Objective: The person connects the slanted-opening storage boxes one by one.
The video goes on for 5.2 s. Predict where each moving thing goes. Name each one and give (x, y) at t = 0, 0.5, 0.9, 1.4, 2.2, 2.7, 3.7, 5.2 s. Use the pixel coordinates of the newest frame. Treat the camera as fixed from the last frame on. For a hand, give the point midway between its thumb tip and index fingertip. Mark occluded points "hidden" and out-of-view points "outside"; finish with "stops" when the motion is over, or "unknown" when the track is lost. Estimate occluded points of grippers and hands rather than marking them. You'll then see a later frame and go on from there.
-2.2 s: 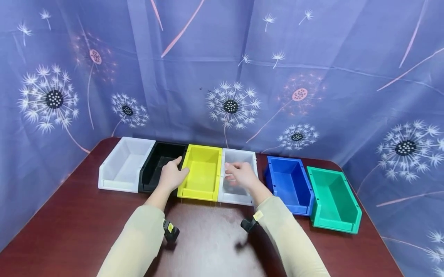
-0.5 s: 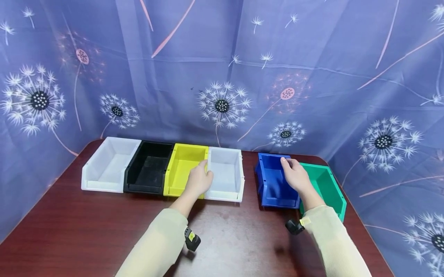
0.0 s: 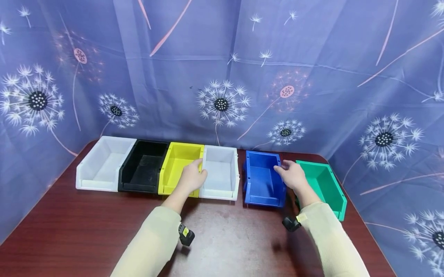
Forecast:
blue storage box: (264, 178) (262, 175) (261, 166) (260, 166) (258, 167) (257, 166) (261, 163) (259, 167)
right hand: (283, 164) (280, 165) (278, 157) (278, 156) (275, 154) (258, 154) (244, 158) (240, 163)

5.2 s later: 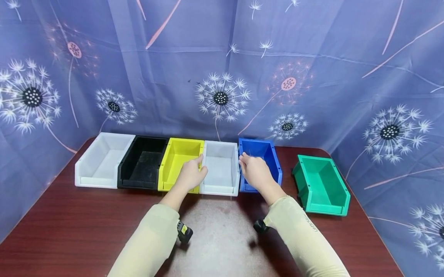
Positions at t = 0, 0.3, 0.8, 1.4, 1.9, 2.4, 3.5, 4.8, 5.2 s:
blue storage box: (260, 162) (260, 163) (259, 165) (256, 168) stops
left hand: (206, 159) (206, 159) (206, 159) (205, 160) (206, 159) (205, 160) (205, 161) (249, 160) (248, 162)
right hand: (241, 158) (241, 163) (243, 168) (240, 164) (240, 161) (239, 163) (268, 163) (341, 184) (337, 180)

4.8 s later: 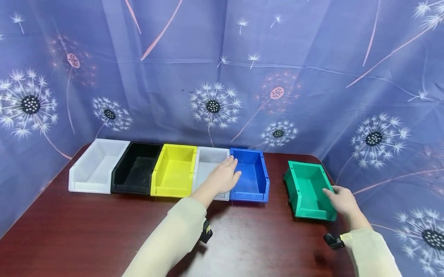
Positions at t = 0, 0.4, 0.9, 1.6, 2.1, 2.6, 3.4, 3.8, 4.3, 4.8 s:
green storage box: (310, 190) (307, 189) (293, 172) (290, 169) stops
right hand: (329, 188) (325, 184) (312, 169) (308, 165) (306, 163) (307, 164) (306, 165) (307, 166) (292, 157) (275, 157)

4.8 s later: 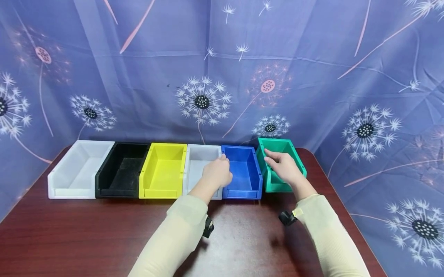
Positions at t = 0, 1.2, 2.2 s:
right hand: (267, 154) (263, 162) unknown

